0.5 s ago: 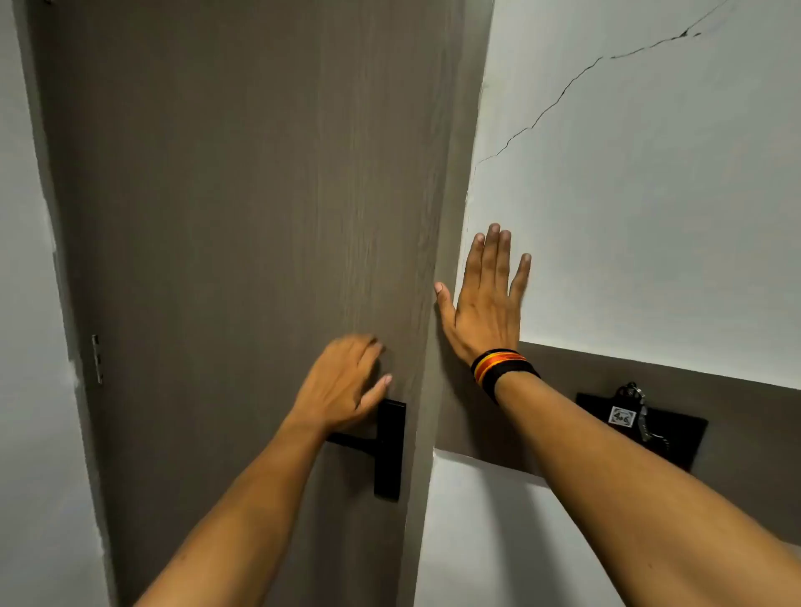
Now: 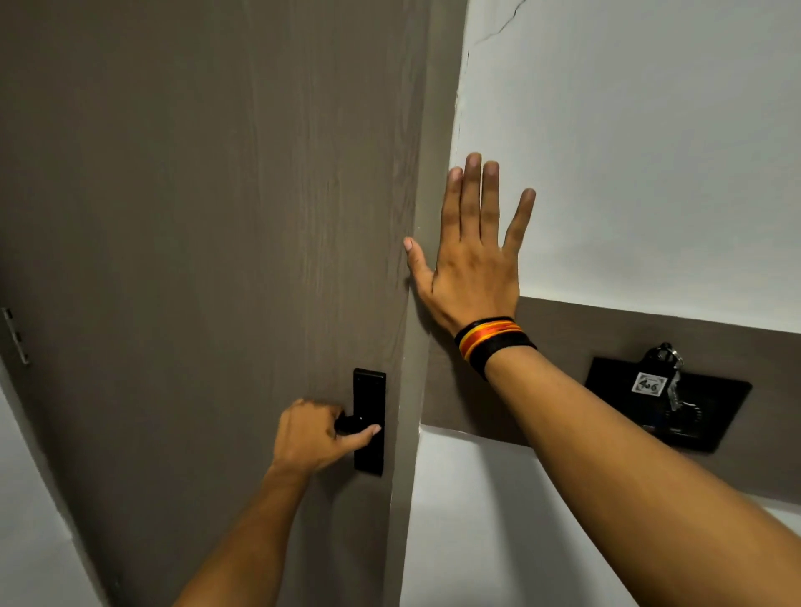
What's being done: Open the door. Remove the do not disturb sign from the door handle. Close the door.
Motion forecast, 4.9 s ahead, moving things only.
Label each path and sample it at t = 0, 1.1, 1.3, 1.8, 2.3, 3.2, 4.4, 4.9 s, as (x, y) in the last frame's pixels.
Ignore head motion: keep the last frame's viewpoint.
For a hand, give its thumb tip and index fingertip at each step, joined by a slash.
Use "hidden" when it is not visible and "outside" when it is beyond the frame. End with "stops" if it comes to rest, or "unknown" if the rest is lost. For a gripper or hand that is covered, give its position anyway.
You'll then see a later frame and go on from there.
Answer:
brown wooden door with black handle: (225, 288) (180, 338) (160, 366) (43, 414) outside (1, 415) (223, 333) (237, 321)
white do not disturb sign: hidden hidden (339, 589) (339, 589) outside (241, 516) (475, 399) (462, 397)
left hand: (376, 427)/(327, 437) (317, 506)/(249, 520) (271, 559)/(204, 573) outside outside outside (362, 438)/(329, 472) (373, 420)/(344, 452)
right hand: (412, 233)/(467, 167) (429, 265)/(444, 219) (363, 434)/(358, 448) outside outside (287, 464)/(301, 461) (473, 324)/(479, 334) (470, 316)/(472, 325)

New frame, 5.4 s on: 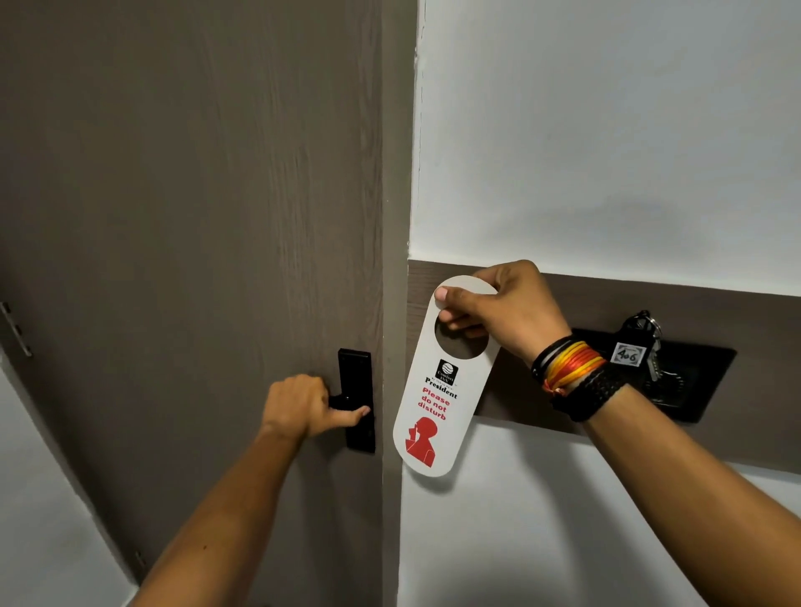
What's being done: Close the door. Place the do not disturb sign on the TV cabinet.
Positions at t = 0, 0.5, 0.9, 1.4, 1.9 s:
brown wooden door with black handle: (213, 294) (175, 203) (175, 203) (175, 203) hidden
white do not disturb sign: (447, 375) (449, 395) (532, 432) outside outside
left hand: (369, 408)/(313, 417) (370, 375)/(356, 389) (490, 398)/(499, 413) outside outside
right hand: (442, 290)/(446, 303) (438, 308)/(450, 316) (530, 306)/(533, 317) outside outside

